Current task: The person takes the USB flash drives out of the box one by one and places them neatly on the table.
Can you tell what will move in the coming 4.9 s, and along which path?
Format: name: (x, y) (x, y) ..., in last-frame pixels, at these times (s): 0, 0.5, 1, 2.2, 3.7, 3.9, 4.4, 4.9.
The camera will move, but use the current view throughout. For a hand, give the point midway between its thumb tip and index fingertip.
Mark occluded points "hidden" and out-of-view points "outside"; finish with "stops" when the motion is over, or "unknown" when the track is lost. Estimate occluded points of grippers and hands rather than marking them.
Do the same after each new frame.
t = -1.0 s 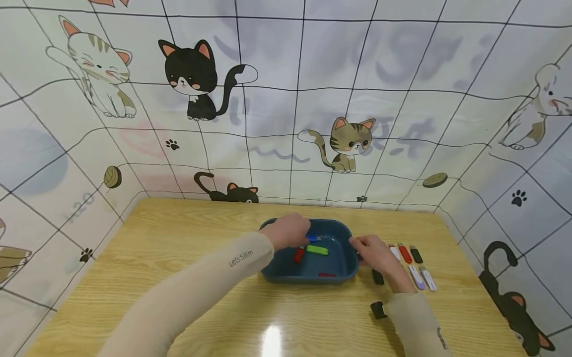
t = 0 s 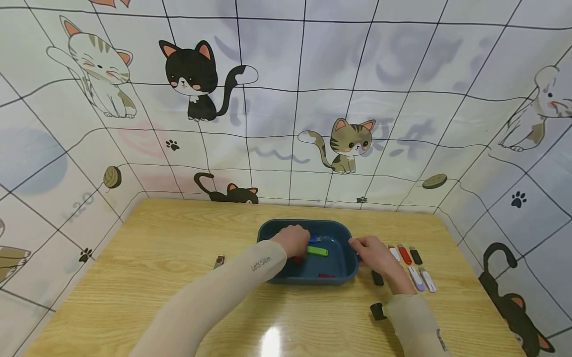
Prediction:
red USB flash drive: (299, 259) hidden hidden (292, 231) (245, 233) (235, 233) (213, 249) (206, 259)
left hand: (307, 251) (305, 250) (305, 245) (292, 236) (252, 237) (242, 237) (221, 247) (214, 255)

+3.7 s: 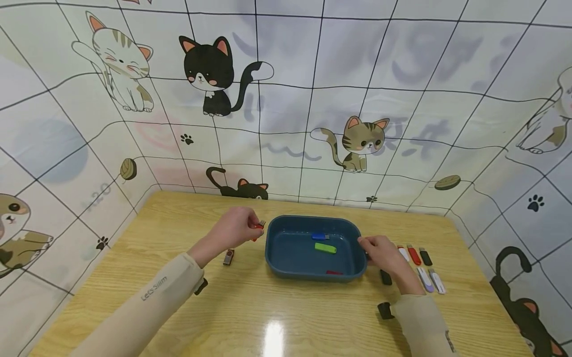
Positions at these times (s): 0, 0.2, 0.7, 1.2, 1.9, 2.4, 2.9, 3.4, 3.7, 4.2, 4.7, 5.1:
red USB flash drive: (257, 227) (247, 227) (226, 242) (218, 251) stops
left hand: (263, 232) (253, 232) (232, 241) (225, 248) (222, 256) (222, 257) (219, 245) (245, 216) (275, 212) (314, 222) (339, 245) (337, 249)

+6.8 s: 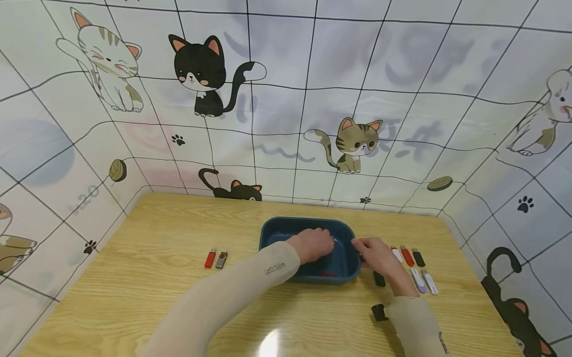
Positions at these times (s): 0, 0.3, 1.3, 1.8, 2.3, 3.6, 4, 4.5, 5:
green USB flash drive: hidden hidden (305, 227) (288, 223) (254, 221) (200, 250) (200, 255) stops
left hand: (328, 249) (327, 244) (307, 230) (291, 226) (258, 225) (203, 251) (203, 254) stops

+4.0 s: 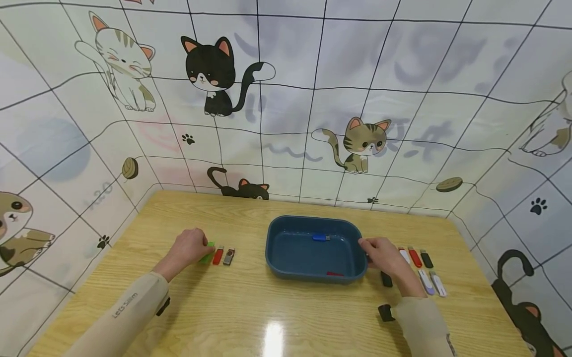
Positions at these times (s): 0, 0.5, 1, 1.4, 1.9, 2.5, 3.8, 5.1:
left hand: (211, 251) (211, 253) (211, 253) (208, 250) (232, 214) (291, 222) (335, 269) (330, 245)

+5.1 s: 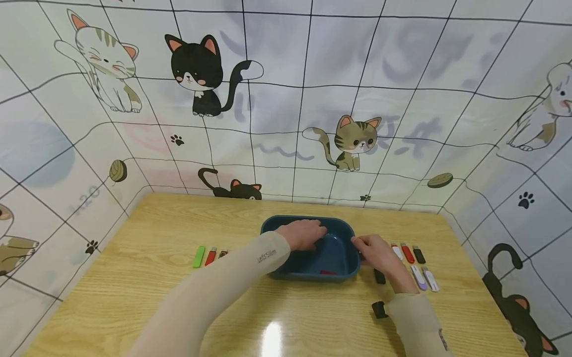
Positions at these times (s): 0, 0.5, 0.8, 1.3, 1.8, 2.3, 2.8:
blue USB flash drive: hidden hidden hidden hidden (314, 238) (301, 230) (284, 222)
left hand: (323, 244) (321, 242) (323, 240) (322, 243) (316, 242) (306, 233) (291, 226)

